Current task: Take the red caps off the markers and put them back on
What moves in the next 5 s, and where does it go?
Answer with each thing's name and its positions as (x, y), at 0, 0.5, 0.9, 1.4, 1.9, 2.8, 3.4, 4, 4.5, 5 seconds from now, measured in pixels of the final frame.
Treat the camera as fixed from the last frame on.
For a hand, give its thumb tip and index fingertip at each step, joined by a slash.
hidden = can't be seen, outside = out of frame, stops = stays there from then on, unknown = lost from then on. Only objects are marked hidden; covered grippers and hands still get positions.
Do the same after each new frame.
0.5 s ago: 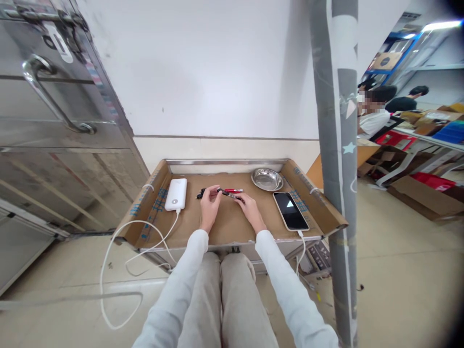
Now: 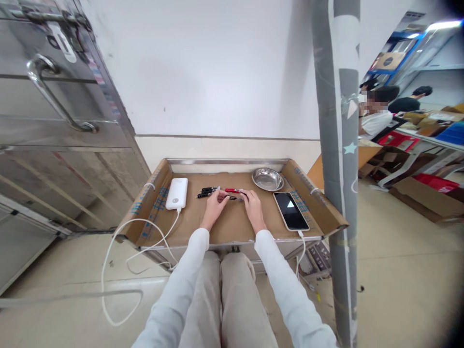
black-capped marker: (205, 195) (205, 195) (205, 195) (207, 196) (228, 197) (226, 194) (232, 199) stops
left hand: (228, 197)/(227, 195) (227, 195)/(228, 193) (229, 196)/(230, 196) (210, 199)/(208, 193) (231, 200)/(231, 196) (220, 194)/(220, 188) (227, 201)/(231, 200) (231, 201)/(232, 200) (228, 198)/(229, 200) (210, 195)/(212, 192)
right hand: (244, 194)/(239, 191) (237, 199)/(233, 198) (241, 197)/(239, 196) (243, 200)/(238, 199) (237, 202)/(231, 191) (239, 199)/(234, 196) (235, 202)/(232, 197) (239, 200)/(237, 199) (240, 200)/(238, 199) (239, 205)/(230, 201)

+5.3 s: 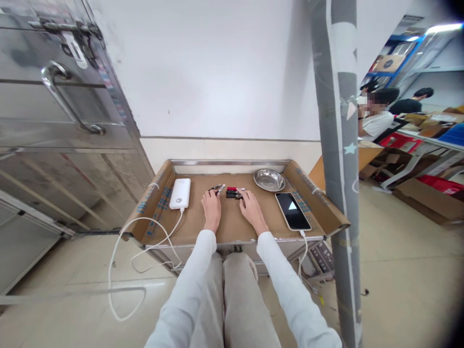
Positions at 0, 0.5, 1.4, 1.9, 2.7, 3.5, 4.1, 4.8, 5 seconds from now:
black-capped marker: (217, 190) (231, 197) (235, 199) stops
black-capped marker: (214, 189) (214, 189) (214, 189) (214, 189) (216, 188) (233, 197) (231, 197) (233, 201) (233, 200)
small black marker cap: hidden hidden hidden hidden hidden (264, 202) (264, 202) (256, 203) (254, 204)
left hand: (218, 194)/(218, 194) (232, 200)/(232, 193) (231, 203)/(234, 203) (232, 204)/(232, 203) (218, 196)/(218, 189) (230, 200)/(231, 195) (226, 198)/(226, 195) (233, 209)/(236, 208) (232, 208)/(234, 208)
right hand: (243, 201)/(237, 190) (239, 203)/(233, 195) (242, 201)/(237, 196) (241, 203)/(238, 202) (247, 203)/(241, 203) (241, 203)/(235, 195) (243, 201)/(239, 194) (261, 204)/(259, 200) (257, 206)/(251, 205)

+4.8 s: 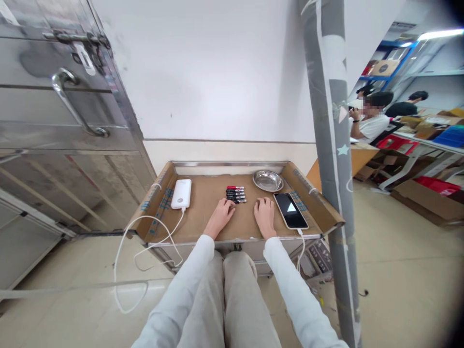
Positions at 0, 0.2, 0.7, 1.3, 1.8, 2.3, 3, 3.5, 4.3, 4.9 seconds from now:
black-capped marker: (233, 200) (233, 200) (234, 201) (236, 202) (236, 202) (235, 200) (235, 198) (236, 198) (235, 196) (215, 192)
small black marker cap: (255, 202) (253, 203) (239, 202) hidden hidden hidden hidden hidden hidden hidden
left hand: (233, 209)/(235, 207) (231, 207)/(234, 207) (229, 204)/(230, 204) (218, 197)/(218, 197) (215, 195)/(217, 195) (231, 205)/(231, 204) (231, 198)/(232, 198) (234, 201)/(235, 198) (233, 199)/(233, 195) (214, 194)/(216, 192)
right hand: (259, 203)/(258, 200) (256, 206)/(250, 204) (242, 206)/(235, 205) (252, 198)/(249, 192) (252, 201)/(248, 193) (242, 203)/(239, 203) (241, 198)/(237, 196) (240, 199)/(236, 197) (248, 196)/(245, 194) (246, 201)/(240, 198)

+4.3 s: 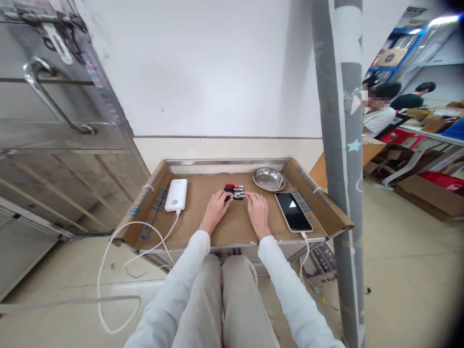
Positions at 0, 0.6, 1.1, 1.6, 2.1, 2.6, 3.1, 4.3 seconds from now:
black-capped marker: (234, 197) (212, 193) stops
left hand: (232, 200)/(232, 196) (211, 194)/(213, 192) (202, 213)/(205, 205) (228, 204)/(231, 202) (229, 198)/(230, 196) (230, 198)/(231, 197) (220, 197)/(223, 189) (238, 200)/(237, 194)
right hand: (247, 197)/(244, 194) (245, 202)/(239, 199) (243, 202)/(242, 200) (240, 202)/(239, 203) (240, 202)/(237, 202) (242, 201)/(239, 199) (242, 200)/(238, 198) (250, 199)/(249, 197)

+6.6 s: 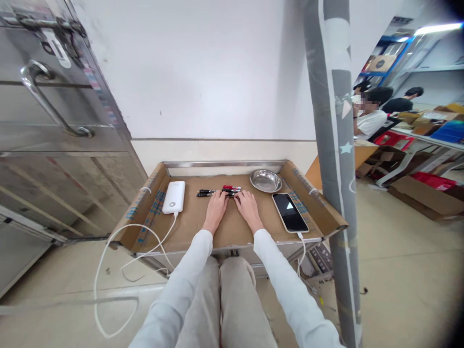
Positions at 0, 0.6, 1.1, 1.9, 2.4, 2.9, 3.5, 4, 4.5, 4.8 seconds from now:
black-capped marker: (231, 194) (232, 194) (231, 194) (232, 194) (232, 196) (231, 203) (219, 197) (208, 197) stops
left hand: (227, 198)/(228, 196) (229, 198)/(232, 200) (228, 198)/(230, 199) (229, 198)/(232, 199) (229, 197)/(231, 196) (235, 204)/(234, 201) (224, 198)/(224, 195) (208, 202)/(215, 196) (223, 201)/(227, 201) (228, 199)/(230, 199)
right hand: (237, 198)/(236, 197) (238, 198)/(236, 198) (237, 198)/(235, 198) (239, 197)/(236, 197) (235, 199)/(231, 199) (245, 196)/(242, 195) (235, 204)/(231, 189) (240, 200)/(236, 192) (237, 199)/(236, 200) (237, 199)/(236, 200)

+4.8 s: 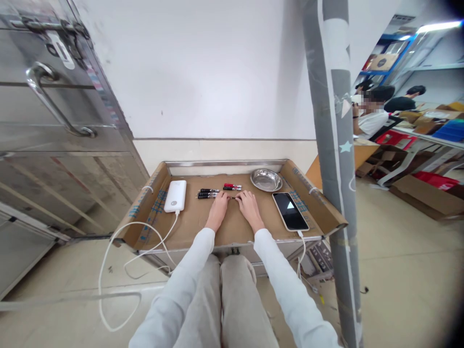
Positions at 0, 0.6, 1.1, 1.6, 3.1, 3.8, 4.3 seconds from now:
red-capped marker: (233, 186) (233, 186) (233, 186) (233, 186) (233, 185) (235, 202) (221, 200)
black-capped marker: (232, 189) (233, 189) (232, 200) (211, 197) (206, 199) stops
left hand: (229, 198)/(231, 198) (233, 195)/(238, 188) (232, 202)/(230, 201) (214, 200)/(213, 198) unknown
right hand: (238, 198)/(237, 199) (242, 196)/(239, 196) (242, 199)/(237, 197) (236, 197)/(231, 189) (238, 194)/(236, 193) (242, 199)/(238, 197) (232, 208)/(230, 191)

